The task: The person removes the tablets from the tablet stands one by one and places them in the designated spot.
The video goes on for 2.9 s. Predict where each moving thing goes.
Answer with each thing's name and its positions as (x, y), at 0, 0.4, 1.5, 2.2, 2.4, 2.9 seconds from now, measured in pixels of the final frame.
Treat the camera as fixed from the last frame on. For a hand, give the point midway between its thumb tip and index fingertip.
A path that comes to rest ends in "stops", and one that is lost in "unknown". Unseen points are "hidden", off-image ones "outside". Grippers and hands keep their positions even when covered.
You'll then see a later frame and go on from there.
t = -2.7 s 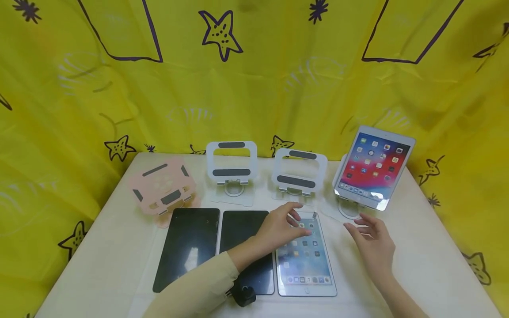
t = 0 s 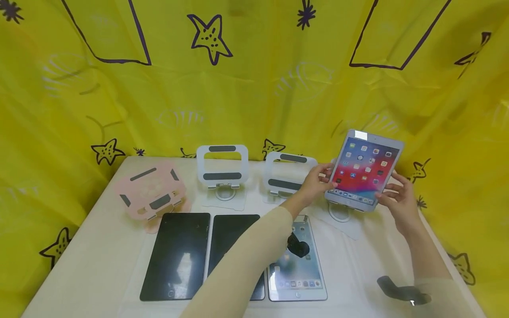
white tablet with red and blue screen: (365, 170) (370, 171) (379, 177) (369, 198) (363, 208) (348, 232)
left hand: (339, 175) (339, 177) (349, 181) (345, 201) (342, 211) (329, 233)
right hand: (389, 183) (393, 184) (401, 190) (396, 208) (395, 218) (379, 238)

